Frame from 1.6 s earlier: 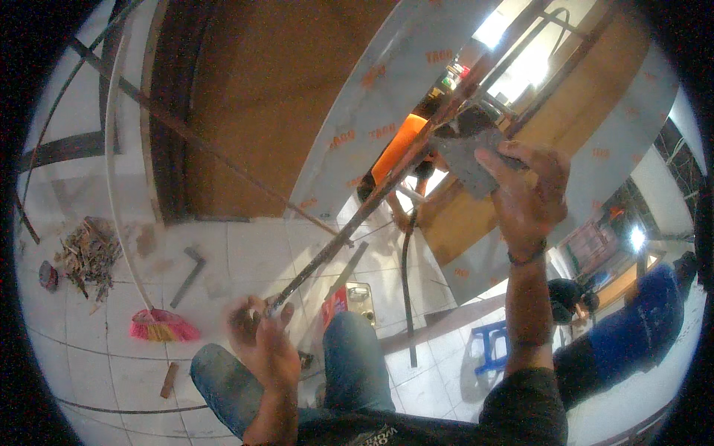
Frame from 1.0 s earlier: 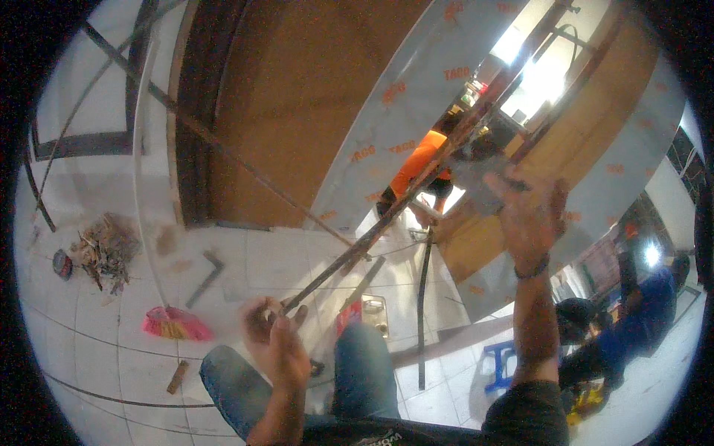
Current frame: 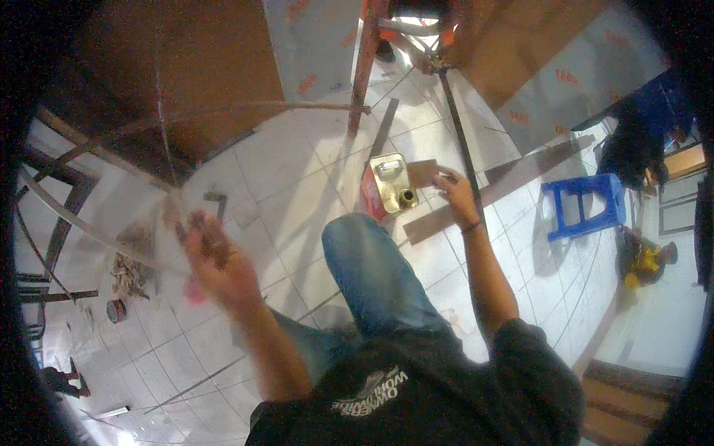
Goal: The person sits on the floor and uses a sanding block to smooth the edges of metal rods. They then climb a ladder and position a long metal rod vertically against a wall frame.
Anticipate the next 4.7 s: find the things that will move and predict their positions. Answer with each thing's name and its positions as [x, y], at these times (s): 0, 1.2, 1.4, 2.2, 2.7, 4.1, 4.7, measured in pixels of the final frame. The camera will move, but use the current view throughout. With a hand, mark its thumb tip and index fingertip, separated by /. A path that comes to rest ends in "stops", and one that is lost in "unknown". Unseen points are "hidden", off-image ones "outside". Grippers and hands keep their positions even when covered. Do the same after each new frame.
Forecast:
long thin dark flexible rod: [161, 111] outside hidden hidden hidden hidden hidden
left hand: [188, 239]/[175, 218] [232, 244]/[220, 233] [235, 244]/[224, 233] [240, 254]/[233, 237] [191, 256]/[195, 237] outside/[280, 398] outside/[279, 399]
right hand: [435, 176]/[436, 167] [417, 185]/[419, 181] [415, 181]/[416, 178] [427, 173]/[421, 175] [616, 27]/[629, 34] unknown

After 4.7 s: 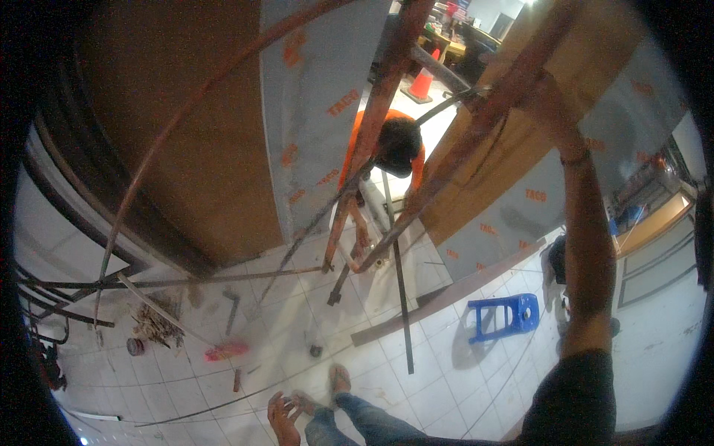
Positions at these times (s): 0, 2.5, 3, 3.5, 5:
long thin dark flexible rod: [357, 178] outside stops
left hand: [280, 400]/[281, 394] outside unknown

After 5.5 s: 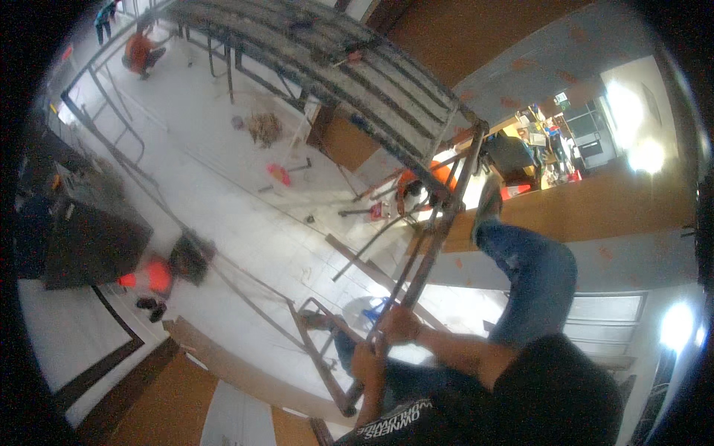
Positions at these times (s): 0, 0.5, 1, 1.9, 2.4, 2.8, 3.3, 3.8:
left hand: [377, 343]/[368, 344] [367, 342]/[359, 344] [383, 319]/[378, 325] [358, 338]/[360, 345] [349, 365]/[340, 375] [352, 122]/[312, 106] [338, 135]/[303, 111] [345, 128]/[308, 106]
right hand: [375, 339]/[383, 331] [357, 288]/[362, 282] [383, 80]/[385, 78] [357, 105]/[359, 74] [358, 103]/[360, 77] [360, 106]/[360, 80] [415, 94]/[416, 85] [427, 94]/[427, 92]

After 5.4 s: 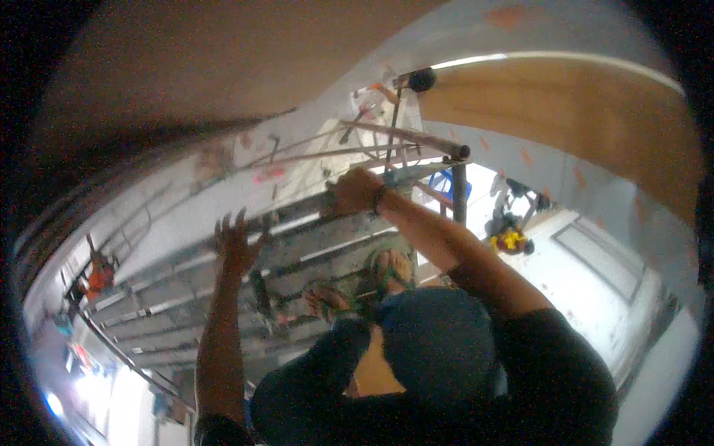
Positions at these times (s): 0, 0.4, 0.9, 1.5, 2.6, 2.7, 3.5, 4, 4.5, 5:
long thin dark flexible rod: hidden hidden hidden hidden hidden hidden [390, 177] [397, 173] [494, 153] [623, 194]
left hand: [266, 237]/[246, 213] [231, 248]/[238, 222] [373, 181]/[367, 151] [362, 193]/[347, 169] [367, 195]/[355, 170] [368, 192]/[356, 167] [373, 194]/[359, 169] [377, 194]/[362, 170] [369, 193]/[356, 169] [366, 182]/[352, 158]
right hand: [327, 217]/[340, 190] [316, 201]/[322, 186] [495, 157]/[488, 153] [413, 165]/[410, 164] [418, 157]/[413, 153] [418, 155]/[413, 151] [428, 165]/[423, 160] [435, 168]/[430, 164] [485, 162]/[491, 156] [608, 195]/[623, 187]

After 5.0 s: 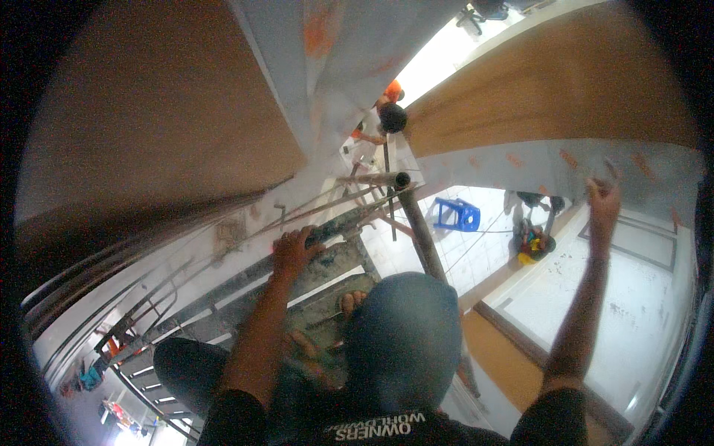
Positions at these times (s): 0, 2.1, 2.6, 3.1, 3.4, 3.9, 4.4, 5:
long thin dark flexible rod: [608, 169] [434, 19] outside hidden [71, 190] hidden hidden hidden

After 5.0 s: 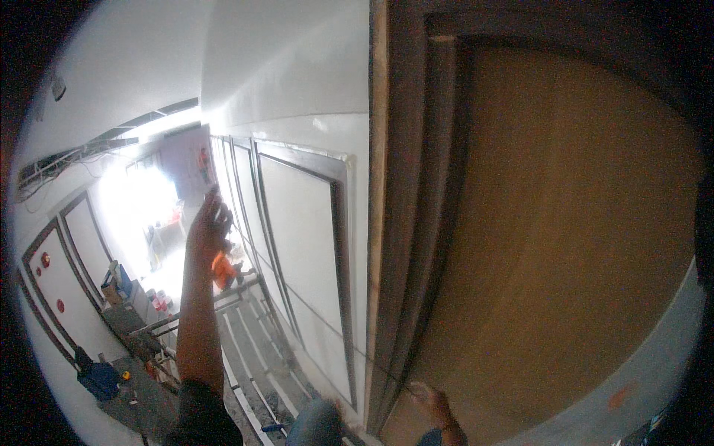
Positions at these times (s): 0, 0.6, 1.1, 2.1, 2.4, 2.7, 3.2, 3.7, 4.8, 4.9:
long thin dark flexible rod: [301, 301] [253, 256] [269, 240] [299, 205] [338, 230] [366, 224] [391, 182] [391, 176] [396, 164] [399, 163]
left hand: [225, 218]/[217, 190] [190, 199]/[196, 186] [254, 219]/[256, 196] [342, 330]/[341, 329] [361, 341]/[360, 336] [374, 330]/[372, 321] [384, 290]/[380, 279] [384, 282]/[384, 272] [391, 272]/[389, 259] [393, 272]/[392, 259]
right hand: [410, 396]/[414, 384] [391, 397]/[389, 387] [388, 401]/[398, 381] [276, 149]/[304, 125] [288, 147]/[304, 126] [353, 108]/[370, 91] [398, 56]/[410, 47] [391, 57]/[403, 43] [395, 36]/[404, 19] [399, 26]/[405, 10]

